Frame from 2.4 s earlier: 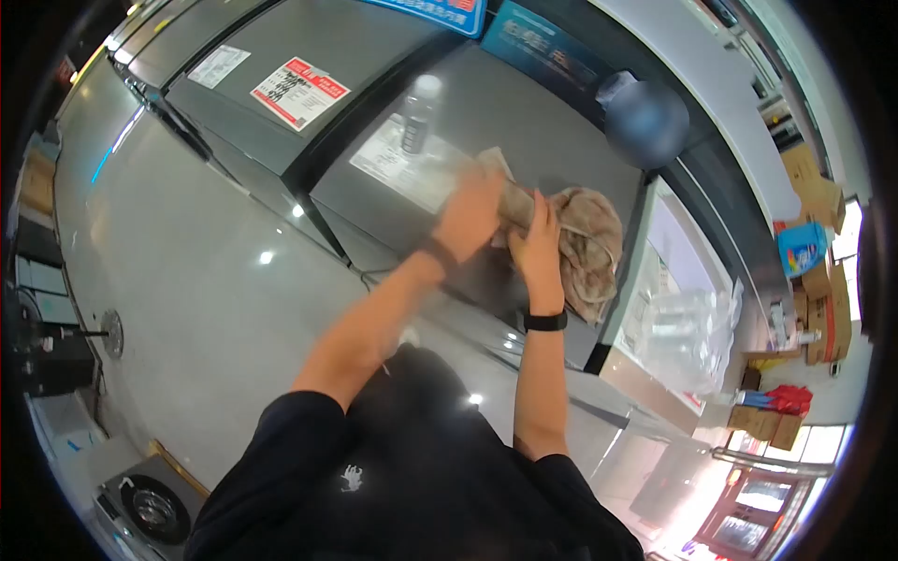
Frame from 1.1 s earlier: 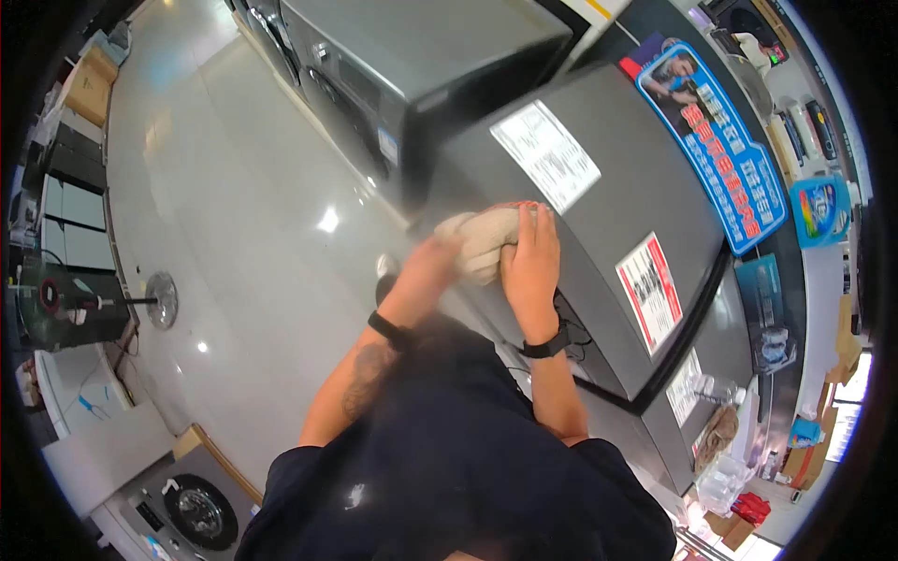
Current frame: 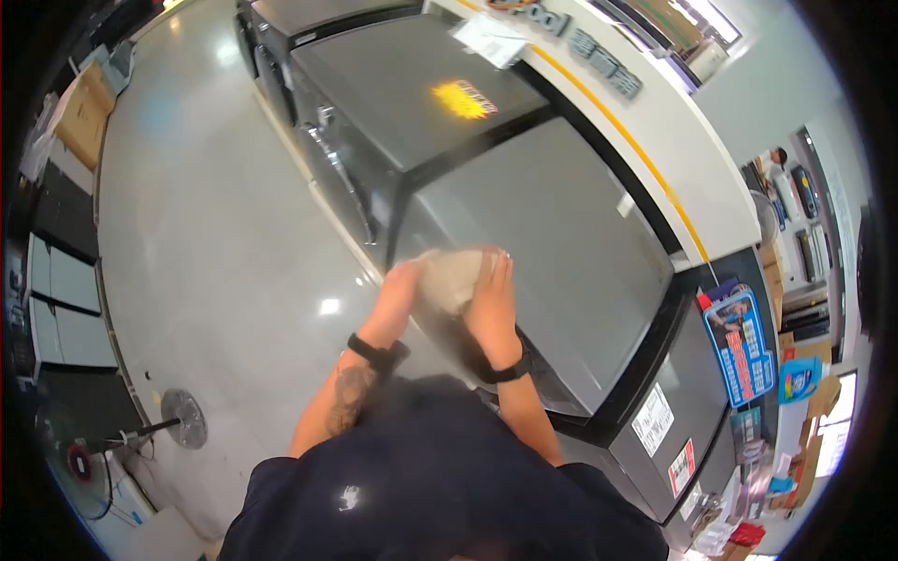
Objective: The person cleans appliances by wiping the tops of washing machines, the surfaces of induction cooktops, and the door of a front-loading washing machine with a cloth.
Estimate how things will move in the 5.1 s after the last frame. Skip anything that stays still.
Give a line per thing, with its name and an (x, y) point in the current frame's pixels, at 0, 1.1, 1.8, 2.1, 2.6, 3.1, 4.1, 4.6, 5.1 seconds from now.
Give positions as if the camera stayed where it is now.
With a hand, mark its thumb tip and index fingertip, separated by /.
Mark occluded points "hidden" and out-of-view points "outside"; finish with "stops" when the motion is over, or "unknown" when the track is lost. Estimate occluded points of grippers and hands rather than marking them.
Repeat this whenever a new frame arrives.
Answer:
beige cloth with orange stripe: (450, 276) (295, 79) (272, 29) (263, 25) stops
left hand: (419, 267)/(432, 262) (286, 74)/(291, 97) (258, 35)/(264, 38) (246, 26)/(256, 33) (248, 31)/(256, 33) (250, 17)/(258, 21) (247, 21)/(257, 25) stops
right hand: (473, 296)/(488, 253) (309, 75)/(318, 60) (287, 28)/(292, 17) (276, 26)/(283, 13) (263, 27)/(267, 12) stops

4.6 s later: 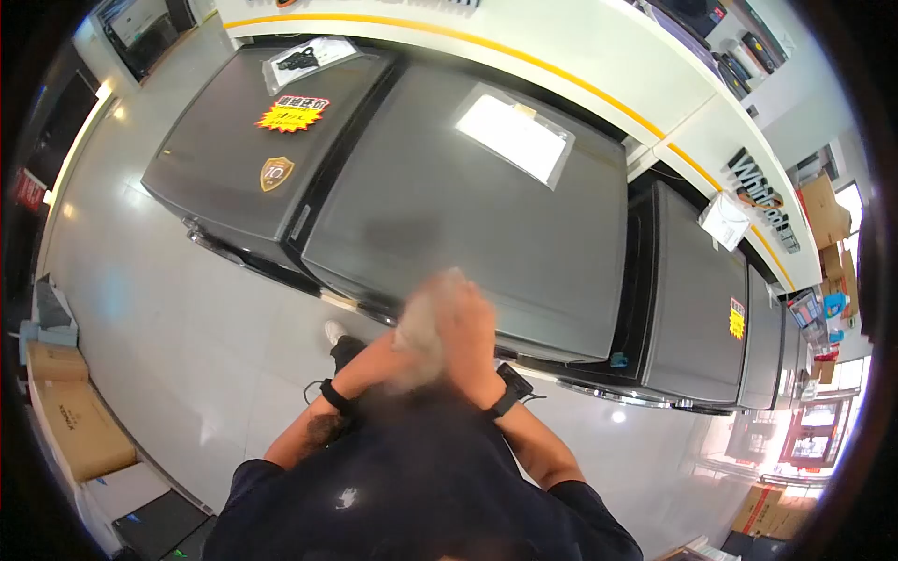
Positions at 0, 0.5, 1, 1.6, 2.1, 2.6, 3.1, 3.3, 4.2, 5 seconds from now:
beige cloth with orange stripe: (421, 334) (456, 334) (446, 325) (447, 328) (411, 320) (476, 347) (438, 337) (444, 345) (342, 245) (333, 219)
left hand: (419, 357)/(428, 336) (448, 356)/(463, 344) (437, 349)/(450, 326) (443, 356)/(456, 333) (407, 341)/(423, 319) (463, 361)/(478, 346) (417, 346)/(431, 343) (430, 371)/(446, 357) (274, 197)/(300, 210) (297, 199)/(307, 166)
right hand: (443, 324)/(438, 289) (478, 334)/(475, 298) (461, 329)/(461, 294) (460, 332)/(461, 297) (429, 319)/(424, 284) (491, 346)/(494, 312) (460, 348)/(472, 303) (469, 356)/(491, 310) (397, 252)/(403, 262) (374, 235)/(391, 232)

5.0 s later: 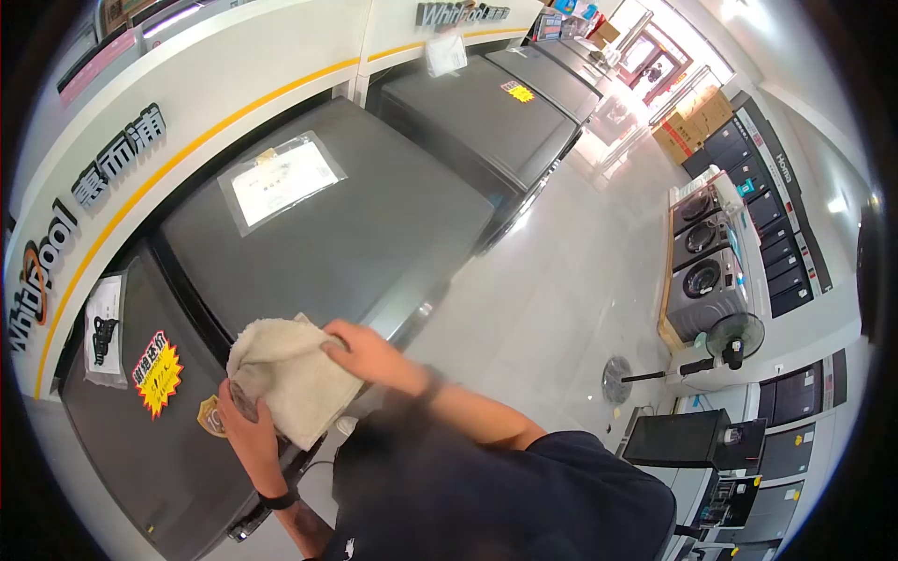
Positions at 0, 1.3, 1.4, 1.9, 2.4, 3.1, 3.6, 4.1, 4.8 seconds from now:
beige cloth with orange stripe: (295, 376) (389, 270) (384, 266) (301, 362) (272, 541) (215, 545) (175, 508) (172, 532) (197, 550)
left hand: (260, 404)/(230, 381) (437, 297)/(423, 278) (433, 288)/(416, 271) (320, 380)/(270, 368) outside/(249, 545) (194, 558)/(167, 530) (174, 525)/(155, 503) (163, 548)/(138, 533) outside
right hand: (326, 344)/(327, 329) (434, 283)/(413, 254) (425, 274)/(406, 247) (343, 366)/(320, 349) (276, 518)/(234, 495) (208, 514)/(204, 512) (181, 493)/(163, 484) (200, 507)/(179, 500) (224, 515)/(203, 516)

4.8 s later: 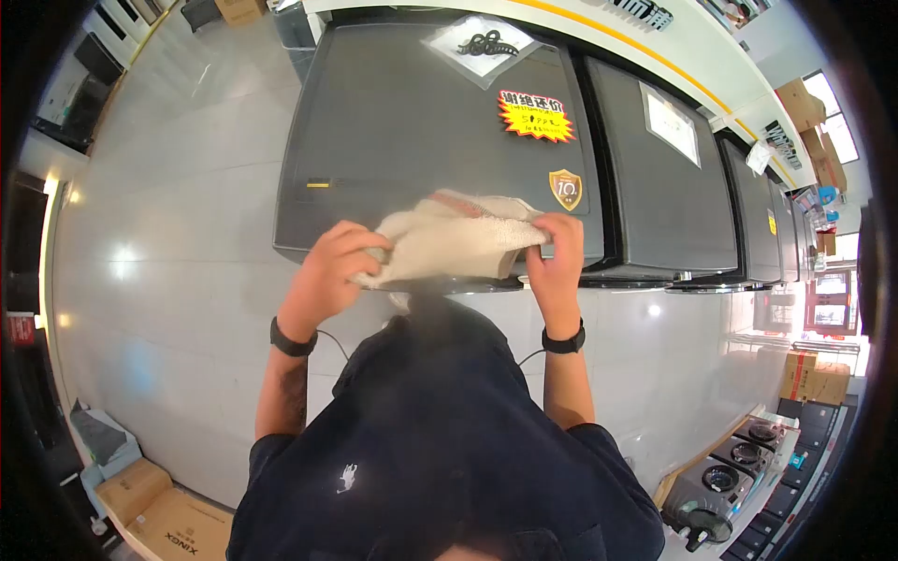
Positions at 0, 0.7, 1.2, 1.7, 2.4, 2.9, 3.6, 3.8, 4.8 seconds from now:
beige cloth with orange stripe: (453, 243) (455, 179) (428, 248) (434, 224) (516, 264) (444, 232) (395, 227) (391, 211) (411, 208)
left hand: (361, 271)/(370, 268) (260, 169)/(270, 128) (335, 325)/(346, 310) (336, 252)/(340, 233) (457, 289)/(480, 240) (314, 184)/(305, 159) (283, 244)/(279, 239) (312, 189)/(303, 164) (381, 240)/(383, 217)
right hand: (537, 246)/(536, 225) (649, 159)/(677, 153) (529, 296)/(535, 288) (560, 256)/(553, 244) (509, 340)/(529, 331) (593, 203)/(606, 191) (521, 227)/(528, 215) (495, 183)/(521, 151) (443, 245)/(445, 220)

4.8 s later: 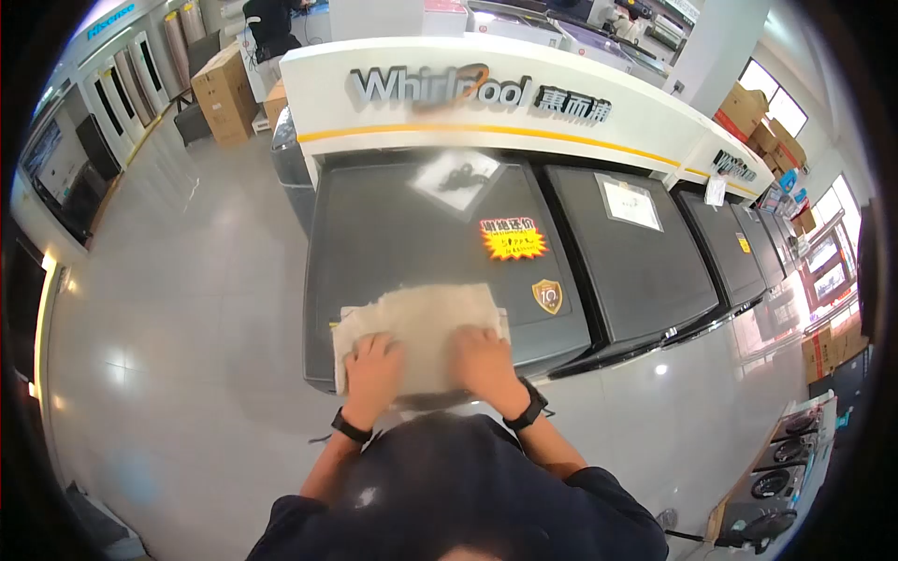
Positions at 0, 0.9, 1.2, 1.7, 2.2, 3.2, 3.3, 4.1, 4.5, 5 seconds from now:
beige cloth with orange stripe: (424, 337) (410, 357) (377, 369) (315, 535) outside hidden hidden hidden hidden hidden
left hand: (402, 366)/(400, 347) (368, 369)/(367, 342) (353, 377)/(342, 360) (306, 560)/(298, 557) outside unknown
right hand: (455, 363)/(453, 343) (448, 373)/(449, 335) (410, 382)/(406, 359) (311, 512)/(306, 495) outside unknown

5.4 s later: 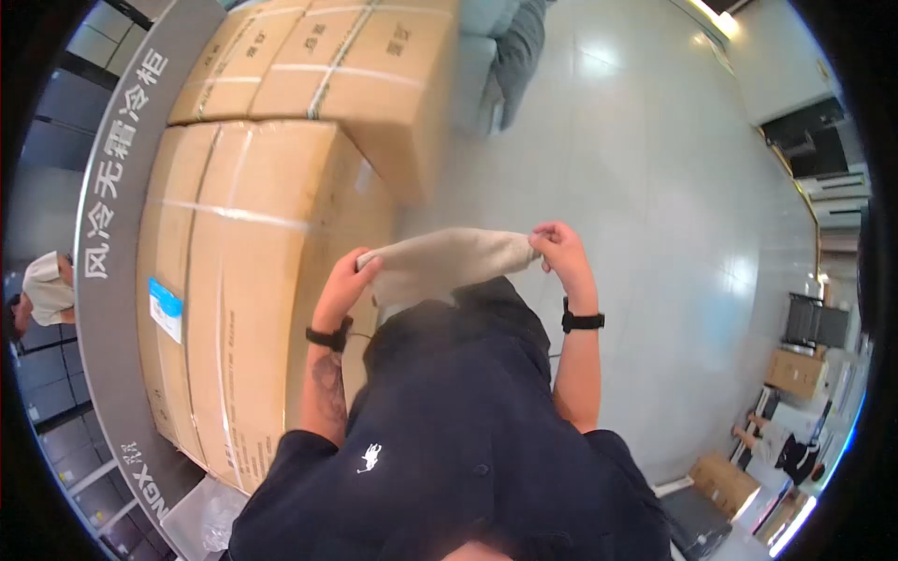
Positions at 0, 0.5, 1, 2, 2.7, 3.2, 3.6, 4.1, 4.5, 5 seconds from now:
beige cloth with orange stripe: (449, 262) (366, 66) (365, 65) (399, 43) (421, 41) (425, 37) (425, 33) (386, 121) (362, 222) (403, 408)
left hand: (381, 262)/(380, 260) (335, 88)/(310, 78) (378, 79)/(355, 70) (412, 52)/(385, 56) (419, 56)/(392, 57) (430, 59)/(409, 62) (444, 49)/(428, 59) (421, 153)/(411, 167) (410, 247)/(400, 253) (439, 407)/(432, 407)
right hand: (533, 237)/(536, 235) (392, 50)/(389, 29) (382, 65)/(365, 42) (406, 34)/(378, 22) (426, 31)/(397, 18) (440, 27)/(413, 15) (434, 25)/(425, 20) (379, 107)/(369, 103) (361, 210)/(347, 206) (376, 388)/(364, 388)

